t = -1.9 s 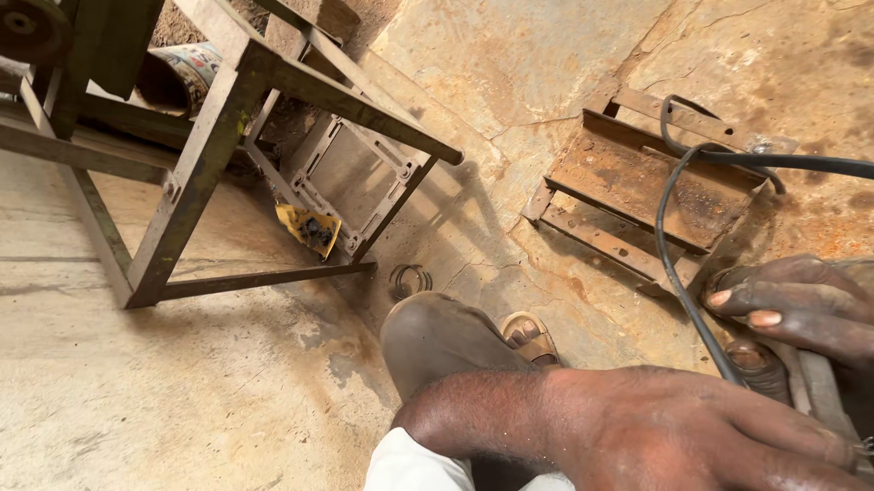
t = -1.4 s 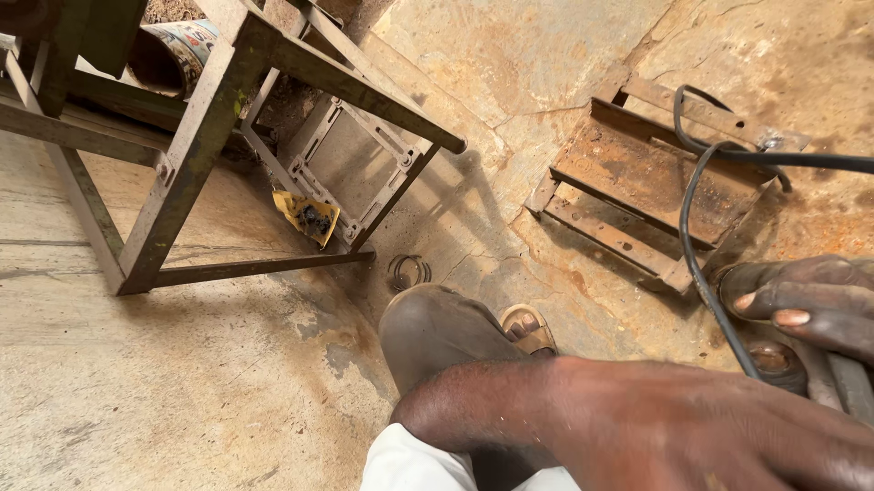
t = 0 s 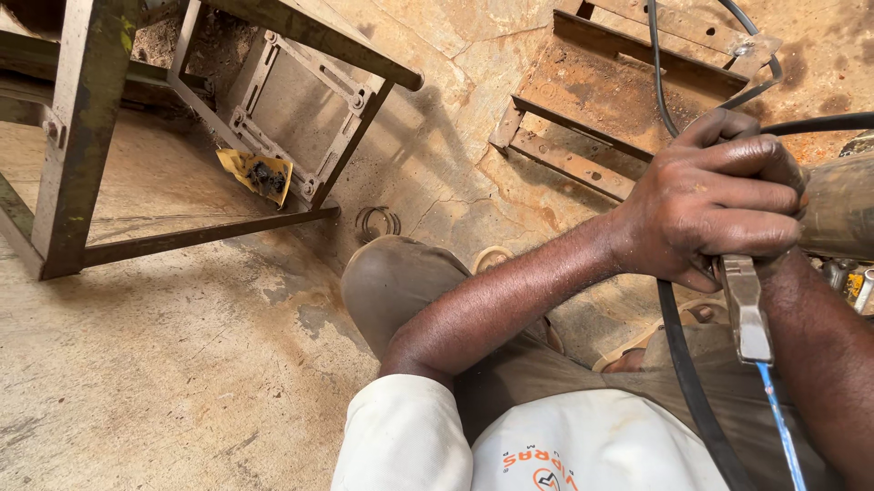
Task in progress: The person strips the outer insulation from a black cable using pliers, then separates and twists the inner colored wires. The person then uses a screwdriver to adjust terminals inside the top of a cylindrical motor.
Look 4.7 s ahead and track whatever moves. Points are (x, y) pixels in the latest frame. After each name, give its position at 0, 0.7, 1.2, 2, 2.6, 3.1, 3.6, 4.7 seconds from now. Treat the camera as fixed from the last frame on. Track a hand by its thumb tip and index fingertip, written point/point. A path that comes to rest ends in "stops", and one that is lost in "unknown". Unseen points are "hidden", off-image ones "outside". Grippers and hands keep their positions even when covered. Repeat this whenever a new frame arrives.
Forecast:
black flat cable with colored inner wires: (672, 321) (648, 284) (649, 176) (587, 27) (589, 13) (610, 24) (607, 15) (613, 16)
pliers with worn red handle: (742, 293) (734, 215) (798, 194) (657, 92) (727, 62) (729, 74) (748, 48) (711, 62)
left hand: (726, 300)/(789, 236) (738, 241)/(786, 191) (767, 484)/(836, 464) outside (627, 117)/(640, 99) (624, 151)/(632, 150) (637, 152)/(648, 127) (615, 155)/(627, 125)
right hand: (683, 216)/(704, 168) (672, 178)/(691, 136) (688, 193)/(706, 157) (643, 149)/(654, 136) (653, 145)/(667, 119) (658, 155)/(663, 151) (657, 125)/(653, 117) (619, 154)/(636, 129)

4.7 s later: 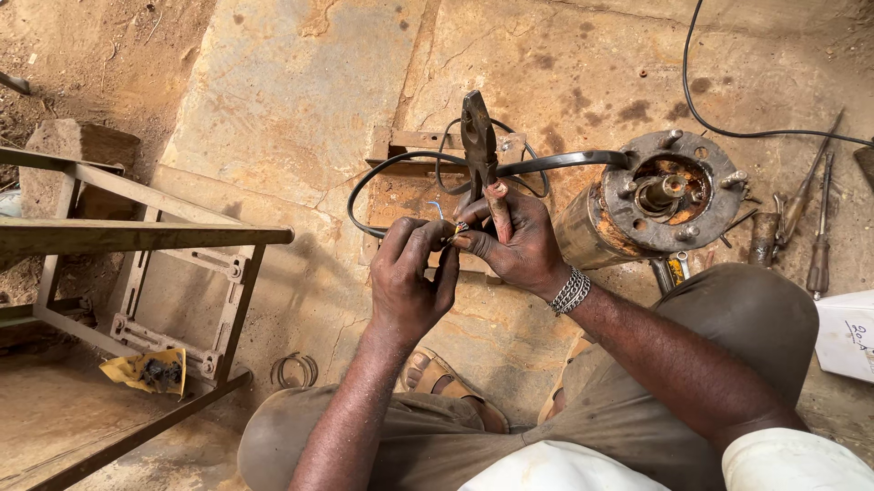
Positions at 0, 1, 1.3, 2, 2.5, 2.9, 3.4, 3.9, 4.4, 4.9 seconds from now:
black flat cable with colored inner wires: (403, 157) (397, 159) (400, 152) (406, 160) (422, 153) (408, 155) (403, 161) (418, 171) (437, 170) (424, 181)
pliers with worn red handle: (485, 164) (558, 143) (559, 191) (462, 203) (491, 186) (473, 197) (470, 176) (488, 201) (473, 224) (496, 229)
left hand: (452, 247)/(446, 225) (381, 204)/(373, 202) (336, 187)/(331, 185) (400, 196)/(420, 211) (400, 215)/(375, 190) (454, 245)/(454, 240) (447, 247)/(431, 250) (368, 176)/(373, 182) (401, 185)/(395, 183) (327, 174)/(347, 184)
right hand: (457, 245)/(462, 222) (497, 222)/(517, 227) (499, 235)/(526, 248) (481, 239)/(484, 223) (484, 243)/(483, 225) (472, 246)/(466, 229) (467, 232)/(463, 223) (512, 274)/(475, 206) (506, 283)/(475, 244) (486, 288)/(494, 270)

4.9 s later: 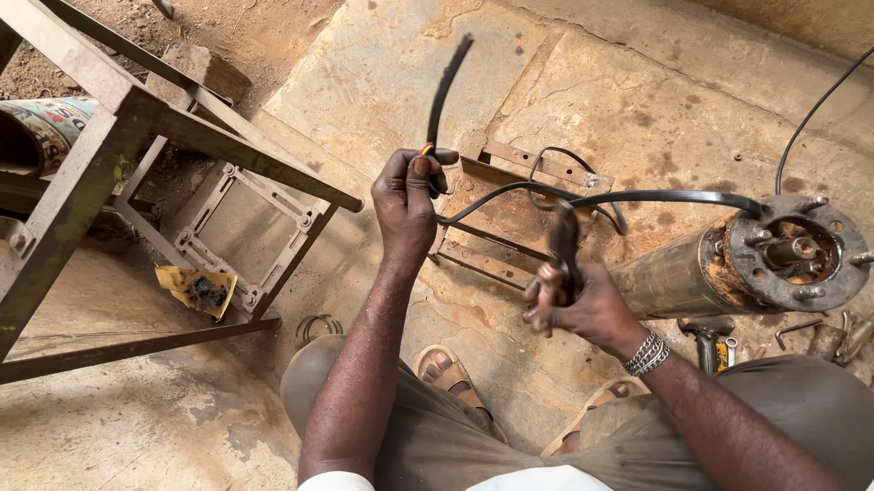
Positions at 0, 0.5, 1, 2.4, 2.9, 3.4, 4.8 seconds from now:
black flat cable with colored inner wires: (512, 187) (574, 207) (502, 188) (499, 184) (497, 182) (498, 183) (502, 176)
pliers with worn red handle: (561, 252) (545, 229) (547, 236) (544, 220) (571, 208) (528, 249) (540, 245)
left hand: (429, 154)/(442, 168) (500, 188)/(501, 199) (515, 222)/(512, 217) (522, 266)/(508, 253) (514, 272)/(515, 247) (525, 295)/(536, 283) (512, 229)/(509, 224)
right hand: (535, 304)/(547, 290) (563, 299)/(529, 236) (570, 298)/(547, 248) (528, 267)/(523, 260) (551, 265)/(559, 266) (533, 290)/(546, 263) (553, 308)/(537, 273)

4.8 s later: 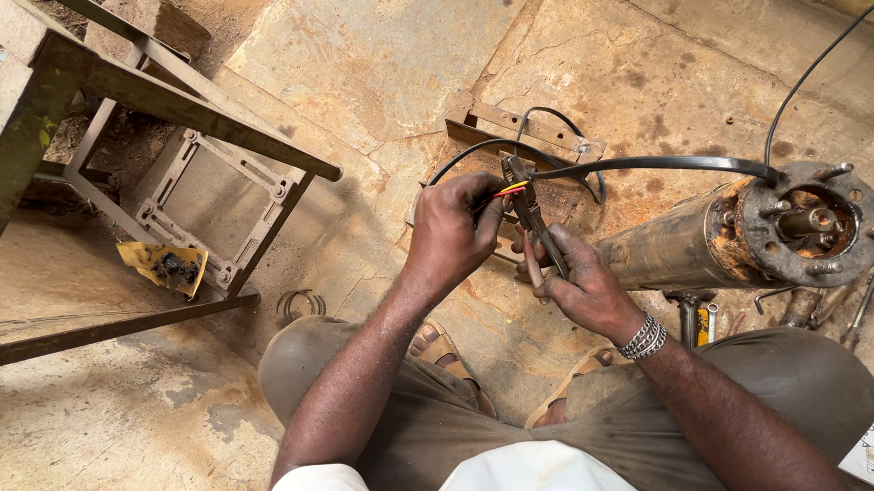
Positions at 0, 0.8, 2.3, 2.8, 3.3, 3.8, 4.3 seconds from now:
pliers with worn red handle: (530, 215) (533, 218) (582, 167) (530, 209) (533, 214) (549, 189) (571, 178)
left hand: (502, 199)/(499, 194) (510, 206)/(506, 199) (527, 225)/(522, 215) (503, 189)/(496, 185) (535, 220)/(516, 197) (537, 202)/(506, 212) (500, 182)/(503, 190)
right hand: (542, 279)/(527, 244) (550, 266)/(535, 245) (550, 220)/(546, 210) (529, 262)/(513, 229) (528, 251)/(537, 242) (541, 239)/(526, 236) (547, 235)/(536, 220)

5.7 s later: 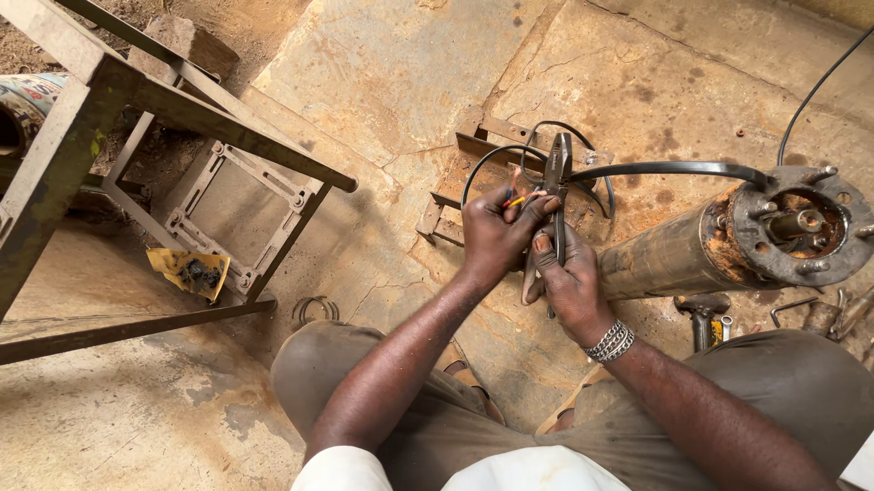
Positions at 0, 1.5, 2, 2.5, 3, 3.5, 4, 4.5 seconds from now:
pliers with worn red handle: (553, 202) (536, 205) (550, 204) stops
left hand: (548, 202)/(525, 216) (504, 191)/(497, 186) (529, 228)/(518, 219) (525, 226)/(524, 211) (531, 224)/(532, 208) (537, 226)/(539, 206) (545, 228)/(541, 210) (524, 192)/(519, 199)
right hand: (538, 243)/(529, 244) (515, 245)/(534, 203) (555, 237)/(555, 226) (543, 250)/(555, 212) (555, 230)/(554, 227) (570, 228)/(554, 247) (581, 228)/(570, 247) (516, 309)/(538, 313)

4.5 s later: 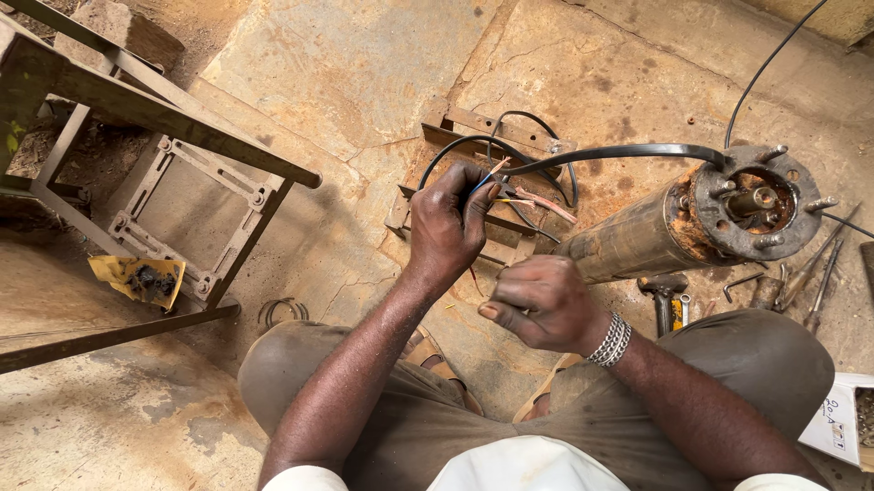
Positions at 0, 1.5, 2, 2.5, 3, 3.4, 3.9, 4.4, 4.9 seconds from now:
left hand: (493, 182)/(488, 189) (508, 226)/(510, 213) (510, 226)/(514, 210) (506, 203)/(507, 194) (516, 238)/(503, 249) (523, 246)/(528, 234) (515, 245)/(518, 239) (494, 244)/(493, 238) (499, 242)/(504, 234)
right hand: (491, 300)/(512, 303) (537, 239)/(549, 218) (540, 239)/(544, 224) (521, 262)/(533, 277) (533, 248)/(543, 219) (538, 253)/(537, 250) (537, 251)/(541, 250) (517, 257)/(523, 236) (518, 255)/(525, 231)

